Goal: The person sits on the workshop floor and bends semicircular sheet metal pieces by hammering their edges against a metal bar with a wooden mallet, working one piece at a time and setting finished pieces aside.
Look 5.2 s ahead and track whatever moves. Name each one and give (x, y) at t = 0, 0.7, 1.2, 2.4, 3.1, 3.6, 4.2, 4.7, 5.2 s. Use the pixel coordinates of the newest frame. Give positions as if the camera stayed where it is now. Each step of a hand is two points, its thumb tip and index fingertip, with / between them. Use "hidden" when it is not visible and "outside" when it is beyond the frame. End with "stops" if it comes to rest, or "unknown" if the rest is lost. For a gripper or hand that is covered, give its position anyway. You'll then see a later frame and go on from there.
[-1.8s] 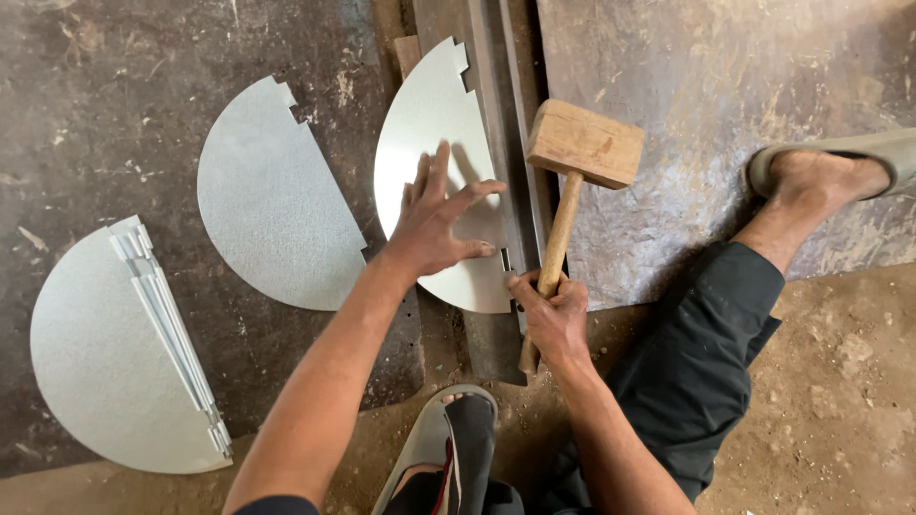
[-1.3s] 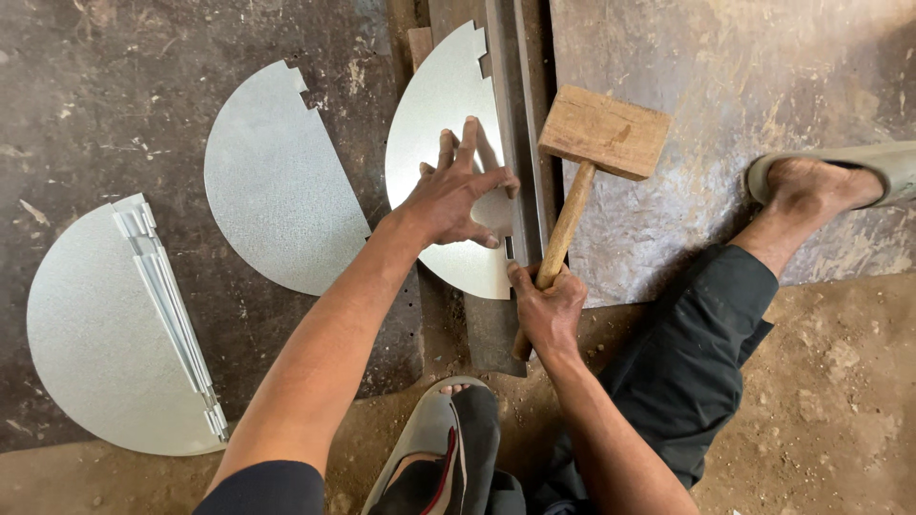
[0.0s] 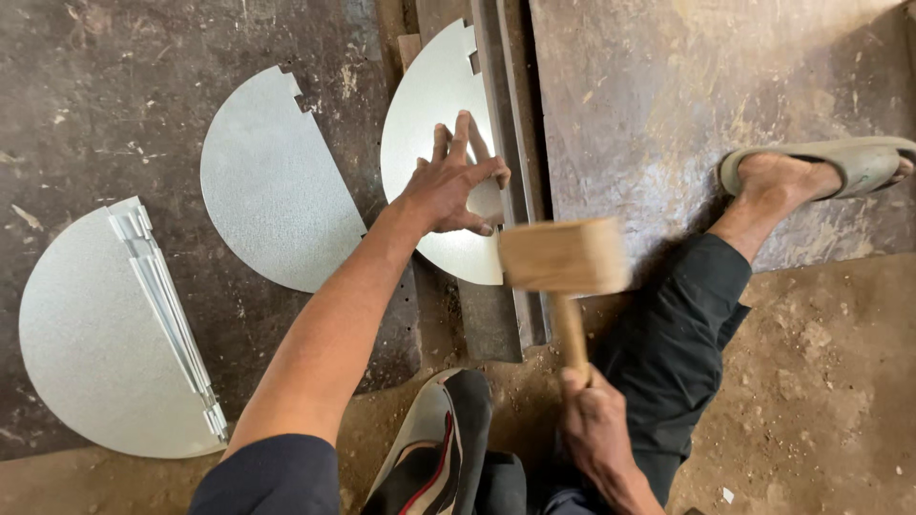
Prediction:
wooden mallet: (564, 286) (658, 264) (568, 262) outside outside outside (534, 5) (555, 186) outside
notched semicircular metal sheet: (444, 157) (443, 148) (443, 149) (432, 138) (430, 132) (431, 132) (430, 131) (440, 138) (443, 141)
left hand: (485, 238)/(504, 169) (490, 227)/(498, 174) (482, 210)/(496, 149) (493, 181)/(505, 120) (487, 177)/(499, 116) (489, 174)/(497, 112) (483, 176)/(497, 114) (491, 197)/(499, 147) (488, 200)/(471, 86)
right hand: (582, 384)/(576, 399) (617, 343)/(595, 369) (583, 326)/(573, 340) (531, 81)/(537, 112) (551, 101)/(543, 138) (567, 101)/(556, 115) (556, 96)/(548, 132) (557, 273)/(559, 307) (568, 110)/(561, 164)

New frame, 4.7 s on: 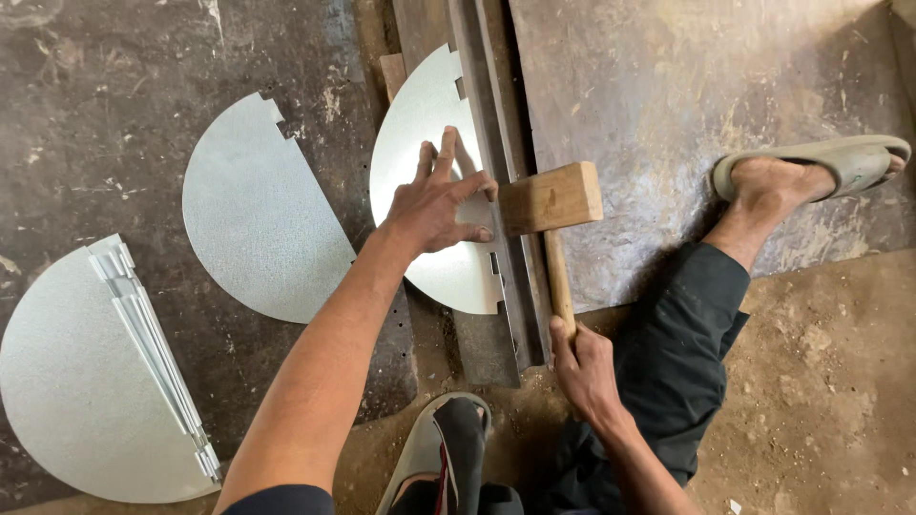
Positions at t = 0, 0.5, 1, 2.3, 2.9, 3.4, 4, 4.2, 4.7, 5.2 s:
wooden mallet: (551, 226) (618, 3) (553, 109) (542, 258) (525, 158) (633, 106) (563, 102) (622, 115) (631, 146) (589, 168)
left hand: (487, 242)/(493, 191) (484, 246)/(463, 133) (481, 246)/(460, 134) (474, 242)/(452, 134) (465, 239)/(451, 128) (468, 230)/(446, 126) (481, 222)/(447, 128) (480, 223)/(447, 128) (477, 228)/(446, 128) (474, 236)/(445, 131)
right hand: (556, 314)/(560, 346) (560, 180)/(555, 227) (567, 243)/(569, 276) (574, 354)/(570, 387) (550, 264)/(547, 298) (561, 221)/(548, 252) (550, 195)/(545, 231) (571, 200)/(556, 230) (585, 244)/(565, 264) (575, 260)/(556, 290)

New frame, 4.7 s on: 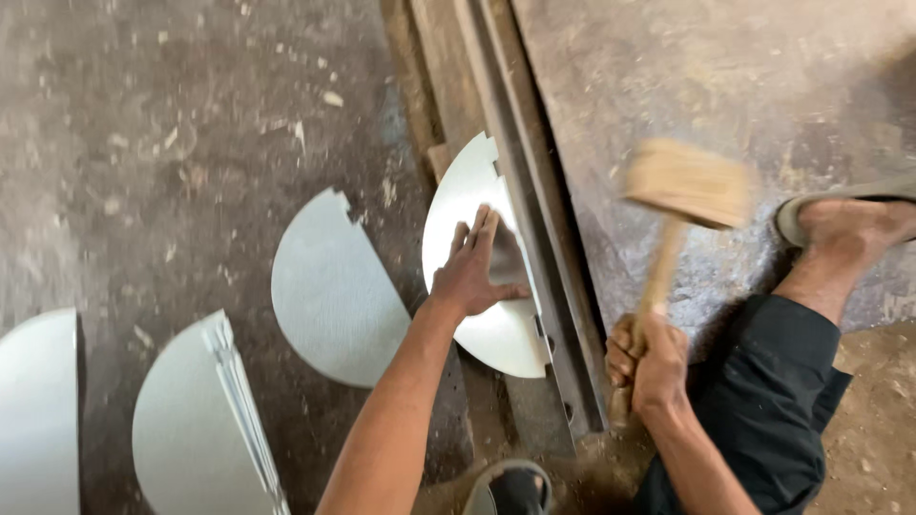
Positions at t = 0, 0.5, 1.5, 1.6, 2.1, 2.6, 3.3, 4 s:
wooden mallet: (678, 215) (636, 239) (594, 311) (646, 308) (612, 323) (592, 337) (593, 331) (570, 235)
left hand: (529, 301)/(494, 210) (526, 308)/(493, 213) (525, 306)/(493, 216) (525, 309)/(494, 215) (525, 303)/(496, 215) (525, 317)/(534, 255) (520, 310)/(530, 250) (519, 301)/(530, 236)
right hand: (641, 314)/(621, 336) (632, 330)/(614, 362) (636, 394)/(627, 436) (649, 403)/(632, 435) (633, 410)/(636, 456) (609, 416)/(612, 468) (612, 411)/(614, 455) (586, 319)/(596, 347)

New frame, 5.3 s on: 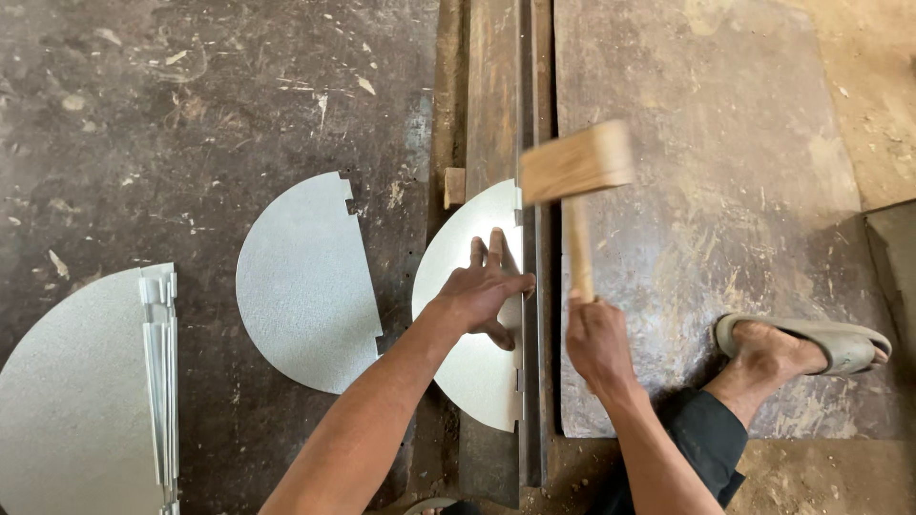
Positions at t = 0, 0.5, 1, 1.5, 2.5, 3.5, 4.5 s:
wooden mallet: (575, 193) (716, 209) (651, 204) (556, 371) outside (755, 500) (557, 421)
notched semicircular metal sheet: (469, 305) (472, 306) (473, 304) (473, 304) (476, 301) (476, 304) (482, 324)
left hand: (503, 349)/(532, 285) (504, 351)/(531, 288) (499, 347)/(529, 285) (499, 353)/(532, 299) (493, 359)/(532, 298) (492, 362)/(530, 297) (494, 380)/(529, 325)
right hand: (584, 300)/(577, 327) (610, 303)/(583, 327) (606, 294)/(587, 316) (548, 486)/(553, 494) outside outside outside

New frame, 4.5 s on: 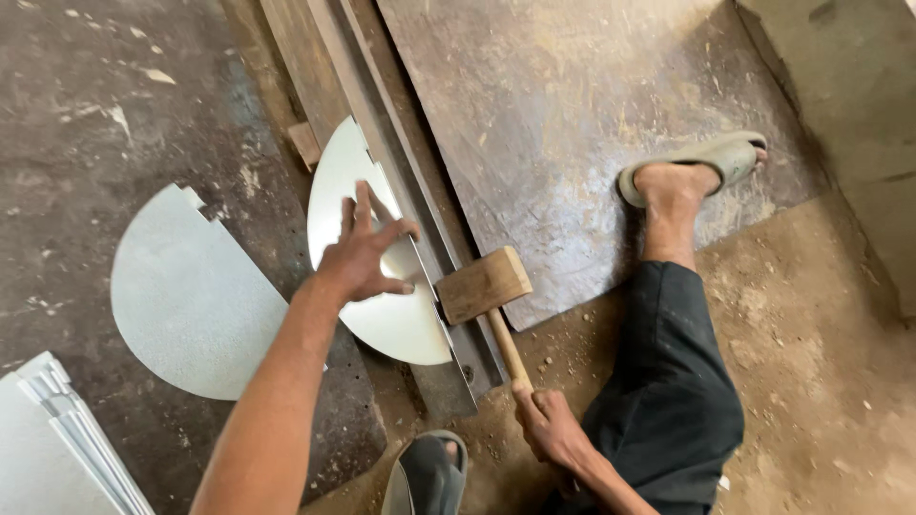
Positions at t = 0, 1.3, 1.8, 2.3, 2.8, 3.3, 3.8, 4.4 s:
wooden mallet: (491, 308) (493, 231) (483, 299) (597, 199) (491, 164) (425, 169) (515, 190) (468, 269)
left hand: (407, 298)/(418, 233) (415, 287)/(366, 190) (408, 292)/(360, 192) (404, 284)/(359, 188) (399, 283)/(359, 184) (397, 285)/(352, 188) stops
right hand: (521, 385)/(533, 425) (519, 348)/(527, 380) (543, 374)/(534, 402) (538, 303)/(517, 332) (496, 272)/(489, 301) (474, 251)/(470, 283) (499, 284)/(489, 319) (518, 346)/(513, 385)

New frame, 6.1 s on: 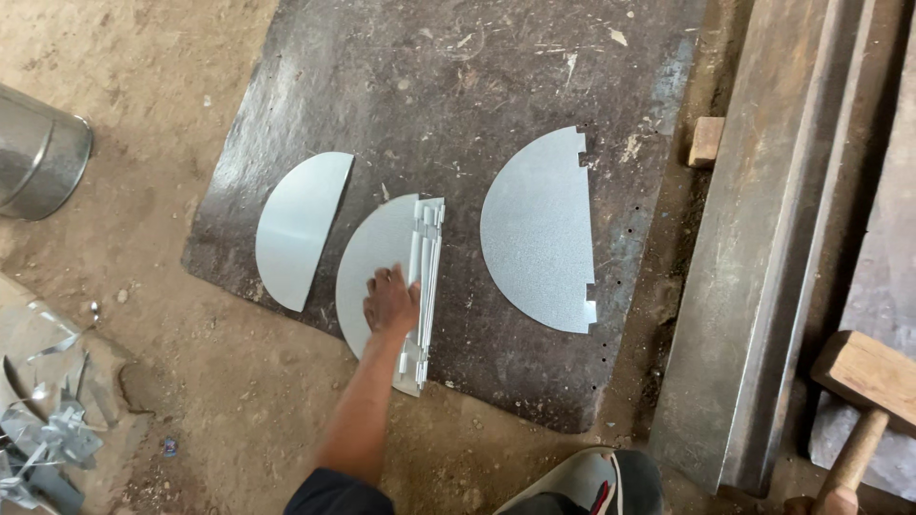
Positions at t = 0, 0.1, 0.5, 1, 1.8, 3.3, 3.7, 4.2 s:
wooden mallet: hidden (878, 408) (882, 408) (878, 420) (879, 420) (832, 509) (826, 460) outside
notched semicircular metal sheet: (541, 230) (541, 230) (541, 230) (542, 231) (630, 239) (706, 249) stops
left hand: (412, 281)/(393, 264) (425, 285)/(403, 271) (438, 293)/(419, 278) (581, 251)/(563, 206) (642, 322)/(673, 268) (718, 346)/(763, 312) stops

